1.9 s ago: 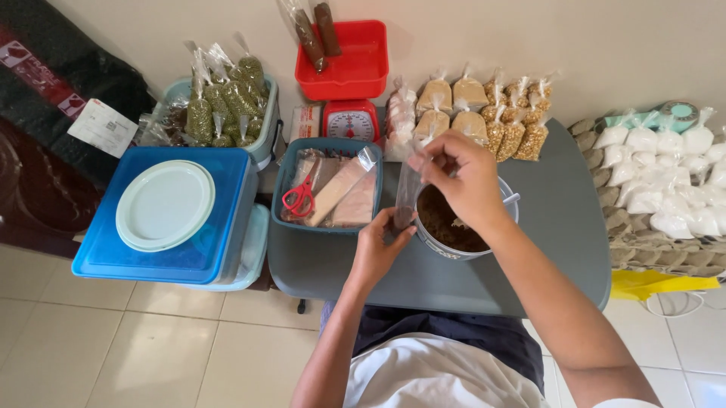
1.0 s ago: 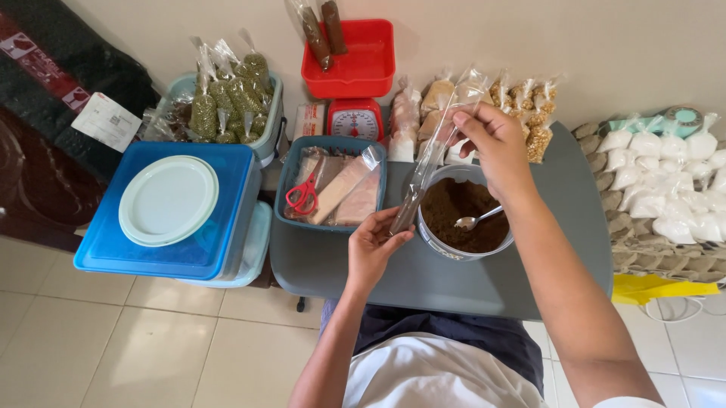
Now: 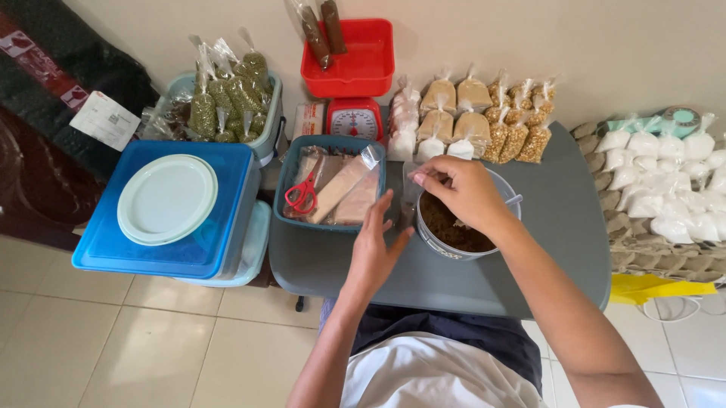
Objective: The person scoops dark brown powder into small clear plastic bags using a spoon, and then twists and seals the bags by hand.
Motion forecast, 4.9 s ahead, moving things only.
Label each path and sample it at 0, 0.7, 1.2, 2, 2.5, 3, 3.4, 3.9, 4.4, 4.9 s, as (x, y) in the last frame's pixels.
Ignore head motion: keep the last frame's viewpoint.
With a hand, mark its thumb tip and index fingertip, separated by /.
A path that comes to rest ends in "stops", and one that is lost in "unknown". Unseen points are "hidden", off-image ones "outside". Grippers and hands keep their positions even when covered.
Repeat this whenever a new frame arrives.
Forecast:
narrow clear plastic bag of brown powder: (408, 201) (360, 83) (312, 35) (304, 35) (314, 31) (397, 164) (400, 213) (412, 216) (399, 208) (375, 216)
left hand: (411, 230)/(390, 191) (353, 58)/(357, 56) (299, 7)/(296, 8) (291, 21)/(282, 21) (308, 6)/(302, 6) (396, 160)/(393, 149) (393, 224)/(393, 217) (430, 209)/(424, 185) (403, 186)/(399, 180) (378, 185)/(375, 180)
right hand: (418, 179)/(417, 177) (524, 156)/(526, 133) (544, 231)/(542, 220) (536, 240)/(535, 230) (537, 240)/(535, 230) (552, 221)/(551, 214) (461, 195)/(462, 171) (443, 184)/(447, 160) (506, 188)/(522, 174) (501, 202)/(502, 196)

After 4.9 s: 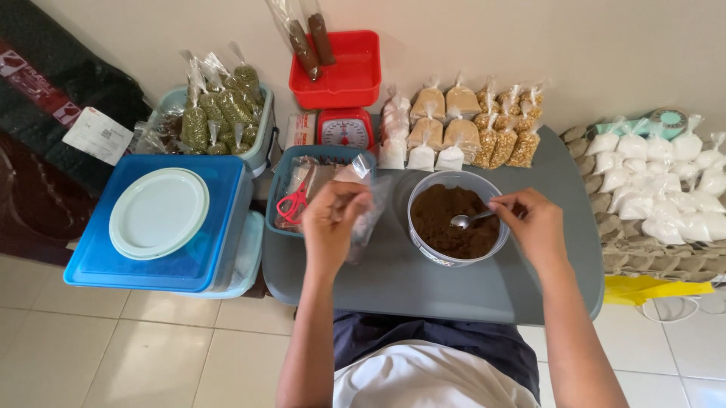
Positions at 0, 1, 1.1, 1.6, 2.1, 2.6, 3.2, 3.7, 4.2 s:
narrow clear plastic bag of brown powder: (365, 224) (413, 217) (412, 217) (412, 216) (416, 216) (422, 215) (426, 216) stops
metal spoon: (478, 216) (472, 224) (472, 223) (473, 227) (472, 225) (476, 221) (481, 218) (477, 219) (496, 213)
left hand: (367, 193)/(364, 188) (421, 211)/(422, 204) (420, 209)/(419, 203) (421, 209)/(421, 202) (423, 209)/(421, 201) (430, 209)/(421, 208) (432, 209)/(425, 206) (432, 211)/(426, 208) (436, 210)/(432, 207)
right hand: (493, 207)/(493, 200) (481, 215)/(483, 224) (476, 214)/(477, 223) (483, 212)/(481, 224) (485, 208)/(477, 221) (485, 207)/(480, 214) (501, 201)/(487, 211) (477, 207)/(473, 215) (521, 194)/(504, 202)

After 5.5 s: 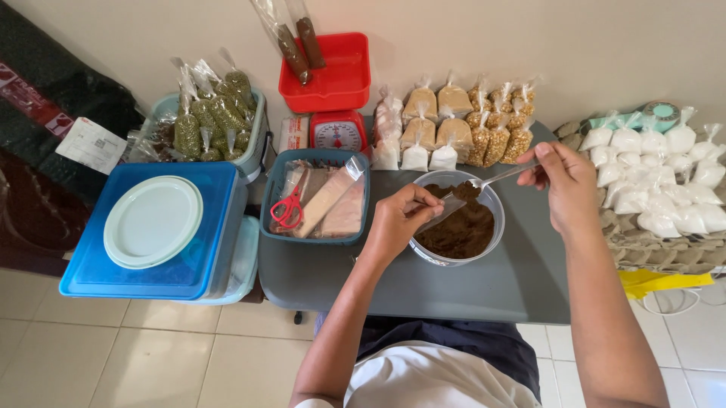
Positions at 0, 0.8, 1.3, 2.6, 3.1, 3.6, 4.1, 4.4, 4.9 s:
narrow clear plastic bag of brown powder: (433, 218) (437, 214) (431, 211) (404, 211) (387, 212) (385, 213) stops
metal spoon: (499, 177) (487, 184) (481, 185) (497, 169) (475, 215) (473, 223) (490, 212) stops
left hand: (438, 210)/(435, 208) (444, 206)/(441, 197) (454, 219)/(443, 192) (405, 190)/(404, 183) (391, 189)/(383, 175) (390, 188)/(379, 174) (392, 206)/(372, 177) (399, 233)/(389, 210) (404, 231)/(392, 228)
right hand: (540, 146)/(523, 159) (519, 153)/(502, 169) (500, 158)/(484, 175) (562, 158)/(535, 157) (495, 196)/(489, 196) (483, 200)/(493, 189) (383, 210)/(394, 207) (389, 212)/(389, 209) (377, 200)/(381, 200)

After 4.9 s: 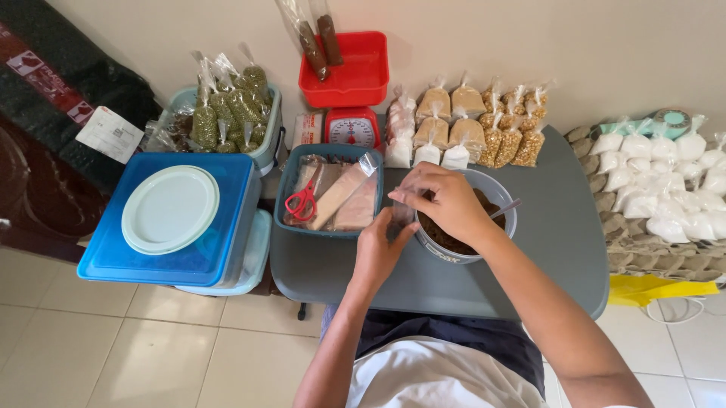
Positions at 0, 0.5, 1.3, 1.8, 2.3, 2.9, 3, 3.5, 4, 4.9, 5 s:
narrow clear plastic bag of brown powder: (402, 214) (403, 205) (414, 193) (429, 194) (447, 194) (448, 191) (445, 189) (445, 191) (442, 180) (421, 159) (406, 123)
left hand: (416, 228)/(405, 225) (393, 181)/(403, 179) (397, 153)/(419, 162) (426, 145)/(452, 161) (466, 150)/(477, 150) (465, 138)/(465, 161) (460, 138)/(463, 159) (459, 142)/(455, 136) (452, 140)/(457, 141) (426, 106)/(438, 105) (400, 60)/(416, 69)
right hand: (393, 195)/(397, 196) (420, 222)/(420, 199) (439, 228)/(432, 205) (431, 239)/(433, 222) (442, 232)/(440, 217) (447, 232)/(446, 219) (447, 232)/(447, 218) (444, 225)/(445, 215) (452, 219)/(449, 198) (436, 218)/(434, 195) (447, 217)/(439, 196)

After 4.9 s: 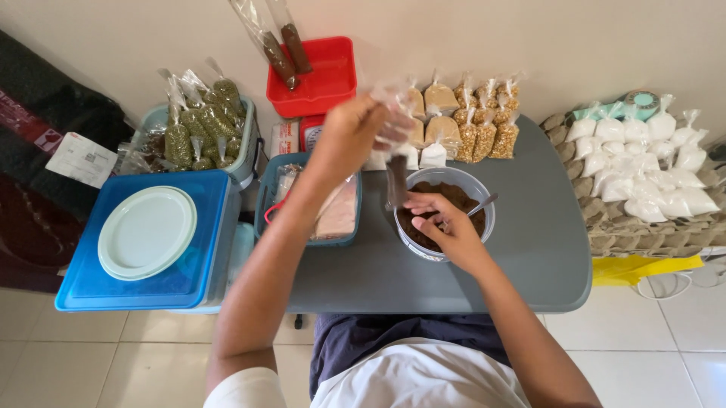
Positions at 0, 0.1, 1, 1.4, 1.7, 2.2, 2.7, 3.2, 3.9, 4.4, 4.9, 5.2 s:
narrow clear plastic bag of brown powder: (396, 161) (378, 127) (287, 42) (289, 41) (286, 39) (285, 44) stops
empty narrow clear plastic bag: hidden hidden hidden hidden hidden hidden hidden hidden (357, 163) (356, 180) (358, 160) (392, 131)
left hand: (389, 111)/(401, 109) (359, 67)/(376, 74) (290, 67)/(295, 64) (263, 112)/(262, 107) (257, 118)/(250, 114) outside (276, 92)/(272, 96) (339, 194)/(322, 167) (340, 199)/(340, 178) (338, 198)/(341, 178) (340, 197)/(346, 182) (338, 196)/(343, 184)
right hand: (413, 220)/(409, 197) (423, 218)/(415, 198) (439, 220)/(434, 211) (438, 219)/(433, 209) (438, 217)/(434, 208) (438, 218)/(435, 210) (425, 229)/(428, 228) (429, 204)/(419, 202) (357, 154)/(363, 151) (362, 181)/(369, 178) (377, 145)/(371, 137) (419, 100)/(412, 94)

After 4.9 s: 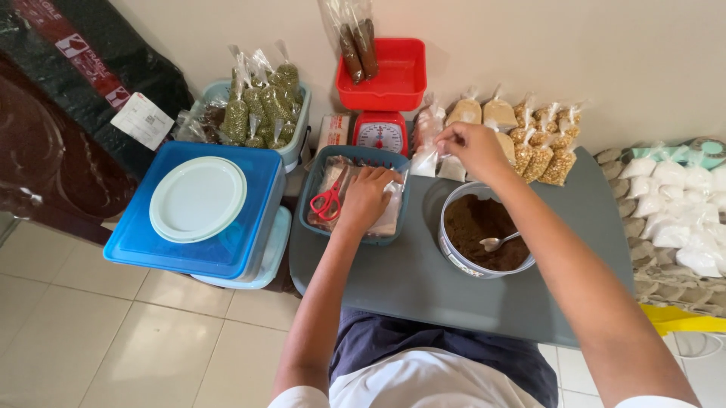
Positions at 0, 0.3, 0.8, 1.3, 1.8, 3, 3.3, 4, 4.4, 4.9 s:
metal spoon: (505, 239) (505, 239) (505, 239) (505, 239) (505, 239) (505, 239) (505, 239) (505, 239) (505, 239) (528, 236)
empty narrow clear plastic bag: (417, 162) (459, 139) (520, 147) (441, 216) (432, 239) (442, 235) (446, 234) (449, 235) (448, 234) (442, 231)
left hand: (389, 196)/(398, 182) (386, 195)/(394, 184) (389, 189)/(389, 173) (451, 226)/(440, 191) (434, 250)/(428, 227) (457, 246)/(446, 223) (450, 239)/(442, 227) (449, 239)/(442, 238) (440, 241)/(441, 238) (440, 237)/(453, 233)
right hand: (440, 150)/(435, 142) (495, 112)/(488, 105) (551, 133)/(549, 117) (441, 210)/(442, 185) (458, 218)/(452, 196) (455, 243)/(458, 215) (458, 243)/(466, 216) (452, 246)/(461, 227) (479, 235)/(488, 221) (526, 224)/(531, 216)

